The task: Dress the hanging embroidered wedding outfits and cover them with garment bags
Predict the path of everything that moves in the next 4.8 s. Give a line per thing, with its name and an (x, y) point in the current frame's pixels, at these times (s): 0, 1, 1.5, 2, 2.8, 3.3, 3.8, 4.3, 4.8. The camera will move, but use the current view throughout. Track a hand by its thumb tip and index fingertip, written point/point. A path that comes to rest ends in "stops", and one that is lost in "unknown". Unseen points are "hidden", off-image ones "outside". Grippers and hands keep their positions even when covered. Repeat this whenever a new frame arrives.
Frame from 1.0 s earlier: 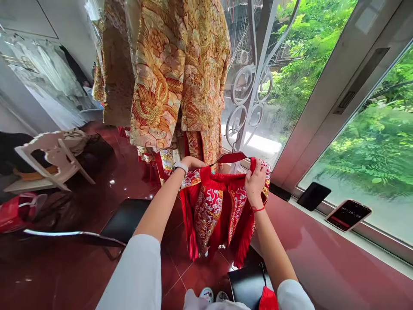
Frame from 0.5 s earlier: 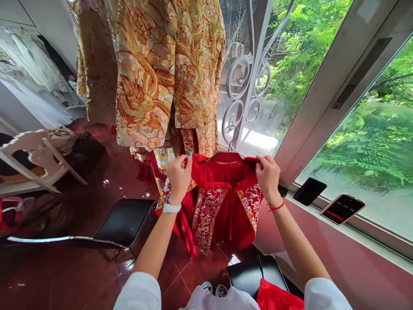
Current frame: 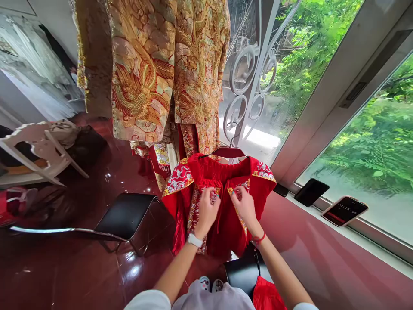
red embroidered pleated skirt: (219, 196) (218, 196) (219, 204) (218, 210) (215, 199) (225, 192) (226, 195) (222, 198) (227, 197)
left hand: (213, 191)/(214, 186) (224, 228)/(227, 234) unknown

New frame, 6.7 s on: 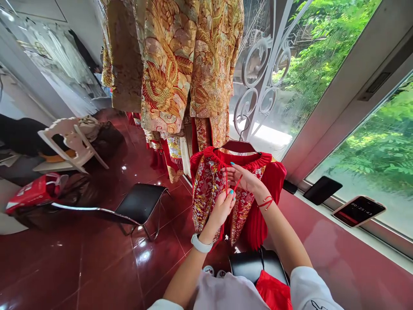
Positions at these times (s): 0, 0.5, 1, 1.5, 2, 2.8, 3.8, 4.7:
left hand: (237, 191)/(233, 201) (232, 193)/(231, 203) (225, 187)/(224, 179) (223, 181)/(224, 188) (235, 166)/(244, 171) (155, 189)/(146, 182) unknown
right hand: (230, 167)/(225, 176) (229, 178)/(220, 174) (227, 175)/(223, 169) (236, 176)/(225, 175) (238, 173)/(233, 176) (254, 169)/(250, 169) (252, 178)/(246, 178) (233, 167)/(232, 171)

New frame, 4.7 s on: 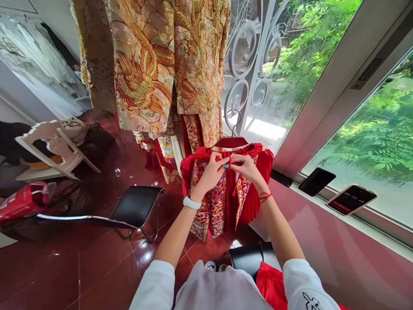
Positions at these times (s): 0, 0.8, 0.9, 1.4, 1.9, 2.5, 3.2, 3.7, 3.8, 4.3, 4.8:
red embroidered pleated skirt: (225, 187) (226, 188) (226, 188) (225, 188) (222, 187) (217, 188) (230, 188) (227, 189) (228, 190) (224, 189) (224, 176)
left hand: (225, 165)/(234, 159) (219, 163)/(219, 167) (218, 163)/(218, 169) (208, 167)/(211, 164) (198, 164)/(197, 159) (173, 162)/(174, 162) (211, 148)/(212, 147) (209, 148)/(208, 147) (211, 150)/(211, 148) (210, 147)/(211, 146) (195, 161)/(198, 146)
right hand: (226, 165)/(226, 169) (249, 156)/(242, 166) (248, 155)/(245, 164) (260, 168)/(259, 158) (267, 158)/(264, 154) (270, 160)/(269, 155) (277, 153)/(272, 155) (278, 176)/(273, 174) (286, 162)/(283, 163) (273, 173)/(272, 173) (262, 157)/(266, 150)

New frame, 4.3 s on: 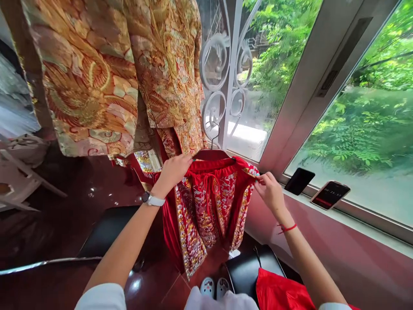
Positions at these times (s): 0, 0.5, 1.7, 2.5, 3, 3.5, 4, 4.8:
red embroidered pleated skirt: (210, 205) (209, 190) (213, 201) (208, 203) (215, 203) (214, 201) (208, 199) (208, 200)
left hand: (190, 159)/(192, 157) (175, 177)/(177, 159) (171, 172)/(172, 174) (167, 175)/(167, 175) (163, 175)/(161, 171) unknown
right hand: (258, 181)/(257, 181) (247, 165)/(250, 157) (253, 161)/(253, 163) (254, 167)/(257, 166) (254, 163)/(255, 163) (253, 165)/(248, 169) (255, 166)/(249, 166) (250, 185)/(248, 166)

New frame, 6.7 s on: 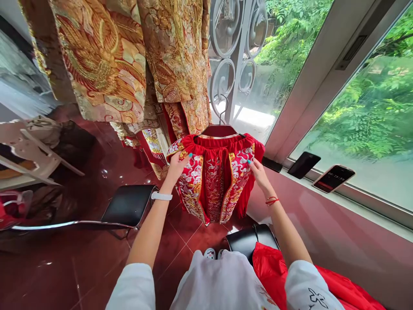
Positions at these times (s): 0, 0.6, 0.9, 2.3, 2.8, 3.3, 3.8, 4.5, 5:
left hand: (191, 155)/(188, 150) (187, 158)/(187, 158) (215, 149)/(221, 138) (183, 161)/(176, 152) (179, 156)/(178, 153) (186, 165)/(182, 162) (186, 146)/(184, 153) (169, 157)/(170, 146) (155, 160)/(169, 147)
right hand: (248, 162)/(246, 161) (254, 161)/(242, 153) (252, 154)/(247, 155) (252, 154)/(252, 154) (266, 150)/(262, 147) (255, 155)/(258, 153) (251, 155)/(252, 154) (254, 152)/(258, 155) (259, 154)/(261, 155)

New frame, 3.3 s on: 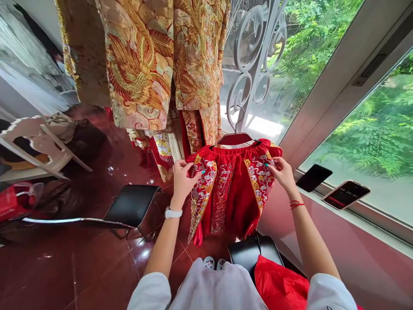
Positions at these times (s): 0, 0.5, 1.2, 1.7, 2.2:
left hand: (197, 170)/(193, 167) (198, 152)/(196, 158) (183, 162)/(185, 150) (171, 164)/(185, 152) (224, 170)/(227, 158)

